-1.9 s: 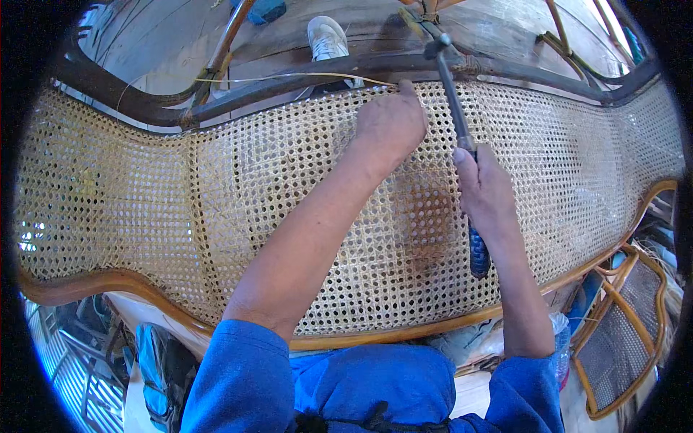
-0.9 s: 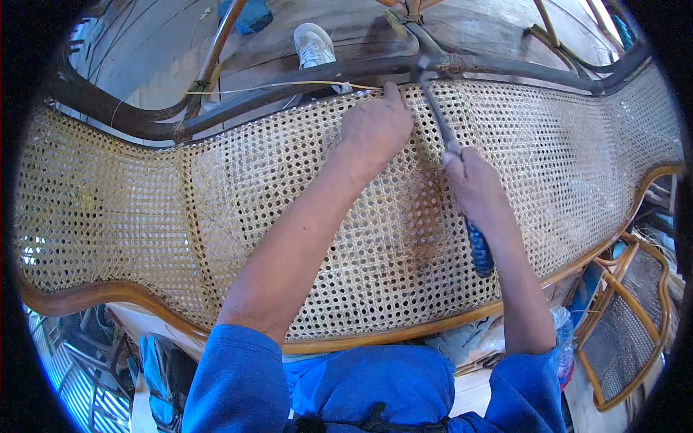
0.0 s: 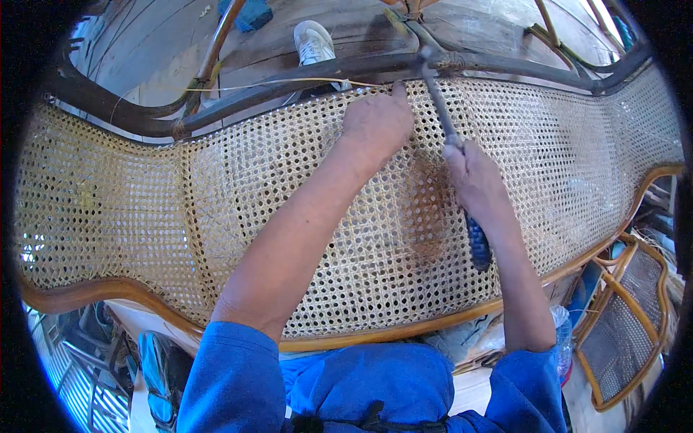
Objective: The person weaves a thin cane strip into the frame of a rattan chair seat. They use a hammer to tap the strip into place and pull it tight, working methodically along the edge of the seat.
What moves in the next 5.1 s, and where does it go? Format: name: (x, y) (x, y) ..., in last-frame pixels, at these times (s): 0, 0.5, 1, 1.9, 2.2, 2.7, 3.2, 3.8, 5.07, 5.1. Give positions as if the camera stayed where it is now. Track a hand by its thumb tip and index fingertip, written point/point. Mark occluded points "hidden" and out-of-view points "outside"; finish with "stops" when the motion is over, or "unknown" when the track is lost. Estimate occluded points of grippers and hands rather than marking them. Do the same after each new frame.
hammer with blue grip: (455, 146) (463, 145) (461, 149) (478, 144) (485, 150) (491, 151) stops
bunch of small cane pegs: hidden hidden hidden hidden hidden (366, 183) (376, 167) (376, 172) hidden hidden
left hand: (397, 109)/(391, 89) (398, 106)/(391, 93) (398, 109)/(391, 90) (400, 110)/(392, 86) (399, 109)/(389, 88) (313, 140)/(384, 146) (316, 135)/(377, 126) (318, 133)/(388, 130) (379, 111)/(386, 128) (381, 111)/(387, 128)
right hand: (447, 148)/(455, 160) (456, 145)/(462, 162) (456, 145)/(462, 155) (474, 142)/(477, 158) (480, 148)/(487, 159) (485, 154)/(485, 140) (392, 178)/(386, 156) (373, 164)/(361, 147) (395, 116)/(391, 111) (395, 117)/(391, 111)

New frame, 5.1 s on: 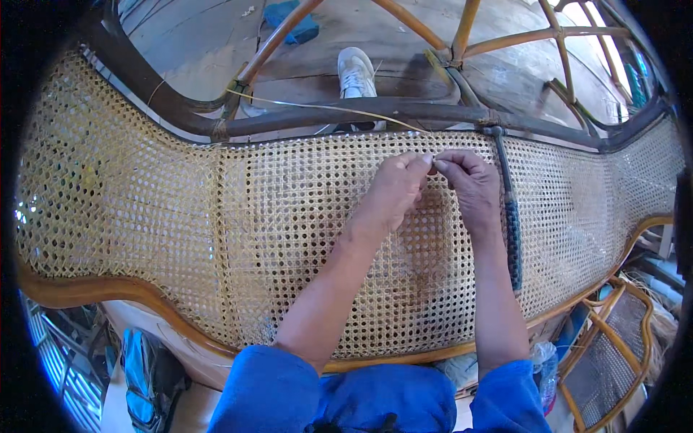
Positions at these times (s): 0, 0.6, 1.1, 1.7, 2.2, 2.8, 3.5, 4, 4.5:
thin cane strip: (328, 107) (328, 107) (328, 107) (328, 79) (329, 91) (329, 96) stops
small cane peg: (433, 161) (434, 163) (434, 135) (426, 131) hidden hidden hidden hidden hidden
left hand: (429, 158)/(431, 174) (424, 161)/(427, 170) (403, 131)/(396, 133) (412, 119)/(406, 117) (415, 124)/(409, 121) stops
right hand: (440, 165)/(437, 159) (447, 153)/(442, 155) (444, 134)/(443, 126) (437, 131)/(434, 119) stops

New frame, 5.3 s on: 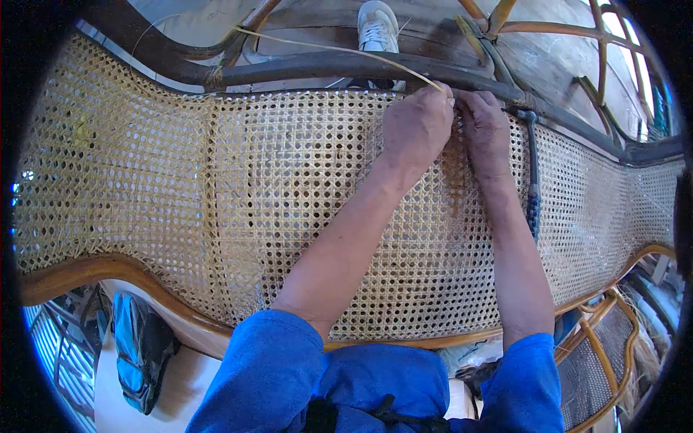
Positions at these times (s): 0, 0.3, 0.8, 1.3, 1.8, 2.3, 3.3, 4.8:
hammer with blue grip: (534, 191) (534, 191) (534, 191) (538, 197) (508, 185) (507, 177) (492, 181) (488, 178)
thin cane strip: (349, 50) (344, 47) (340, 58) (340, 49) (344, 42) (343, 35) (345, 39) (344, 42)
right hand: (467, 108)/(457, 92) (465, 111)/(454, 91) (462, 108)/(452, 94) (527, 192)/(534, 184) (502, 182)/(505, 194) (492, 177)/(506, 172) (483, 163)/(495, 176) (477, 167)/(486, 177)

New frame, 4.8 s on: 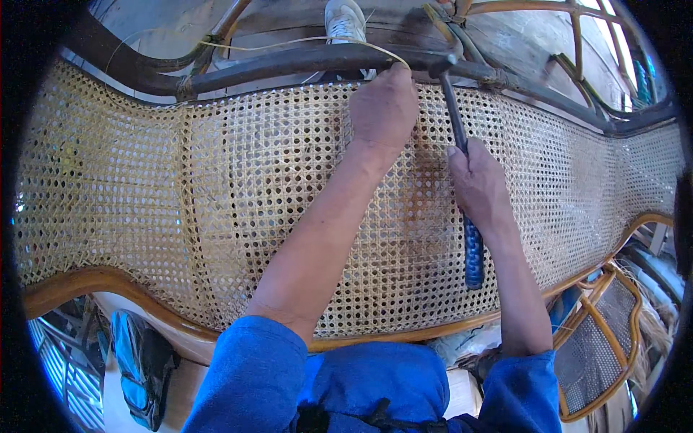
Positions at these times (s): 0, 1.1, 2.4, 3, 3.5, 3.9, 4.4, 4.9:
hammer with blue grip: (463, 157) (462, 160) (467, 157) (475, 157) (521, 177) (518, 168) stops
left hand: (410, 81)/(403, 79) (412, 81)/(406, 78) (413, 82)/(405, 79) (410, 79)/(401, 81) (420, 106)/(406, 97) (445, 139)/(422, 114) (363, 101)/(428, 109) (358, 102)/(433, 108)
right hand: (453, 149)/(463, 159) (451, 146)/(462, 159) (456, 144)/(463, 161) (463, 147)/(467, 165) (512, 174)/(522, 172) (511, 167)/(522, 157) (460, 166)/(460, 149) (428, 147)/(428, 116)

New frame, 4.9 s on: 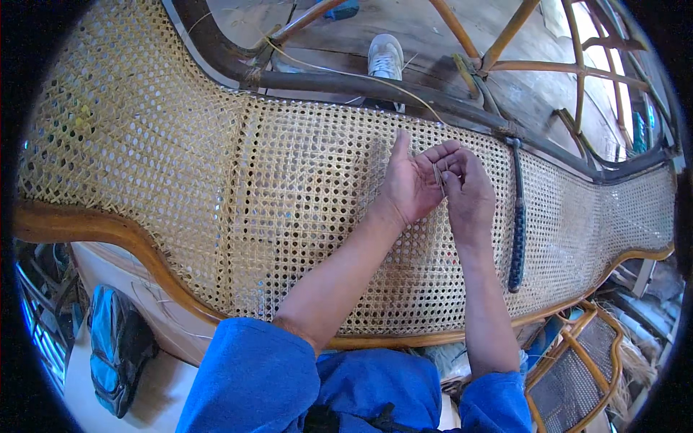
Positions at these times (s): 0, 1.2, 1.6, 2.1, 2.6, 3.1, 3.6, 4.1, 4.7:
thin cane strip: (360, 76) (363, 54) (359, 45) (363, 55) (356, 63) (359, 66) (364, 66) (366, 66) (383, 52)
left hand: (399, 131)/(460, 146) (438, 107)/(430, 105) (436, 106)/(430, 104) (434, 108)/(428, 108) (431, 110)/(428, 110) (435, 118)/(429, 116) (430, 117)/(428, 116) (437, 117)/(430, 114) (442, 124)/(441, 122)
right hand: (451, 176)/(455, 152) (456, 125)/(456, 116) (457, 124)/(456, 116) (456, 125)/(454, 115) (449, 126)/(451, 116) (453, 129)/(452, 121) (452, 128)/(450, 121) (453, 130)/(449, 123) (451, 124)/(451, 117)

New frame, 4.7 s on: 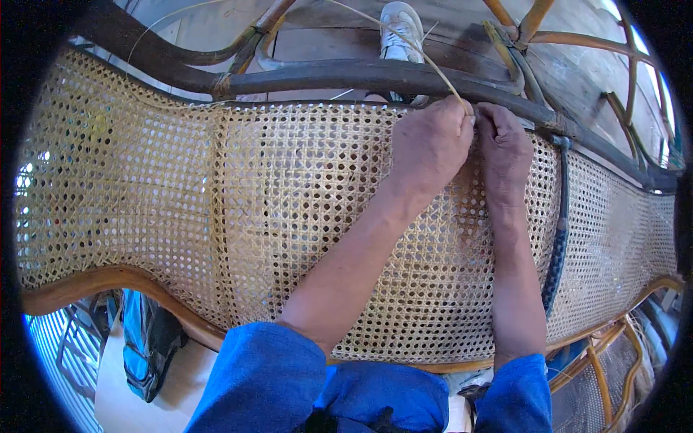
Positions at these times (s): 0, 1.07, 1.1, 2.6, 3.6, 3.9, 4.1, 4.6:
hammer with blue grip: (563, 222) (563, 222) (563, 222) (524, 209) (533, 223) (525, 211) (512, 215) (510, 215)
thin cane strip: (384, 25) (379, 35) (379, 35) (362, 44) (362, 56) stops
left hand: (467, 118)/(466, 115) (468, 116)/(463, 111) (467, 115)/(463, 111) (454, 111)/(449, 108) (459, 114)/(449, 110) stops
right hand: (481, 115)/(481, 106) (486, 130)/(476, 111) (486, 130)/(476, 112) (515, 210)/(525, 215) (518, 219)/(522, 224) (510, 208)/(520, 218) (501, 208)/(511, 218) (504, 202)/(513, 217)

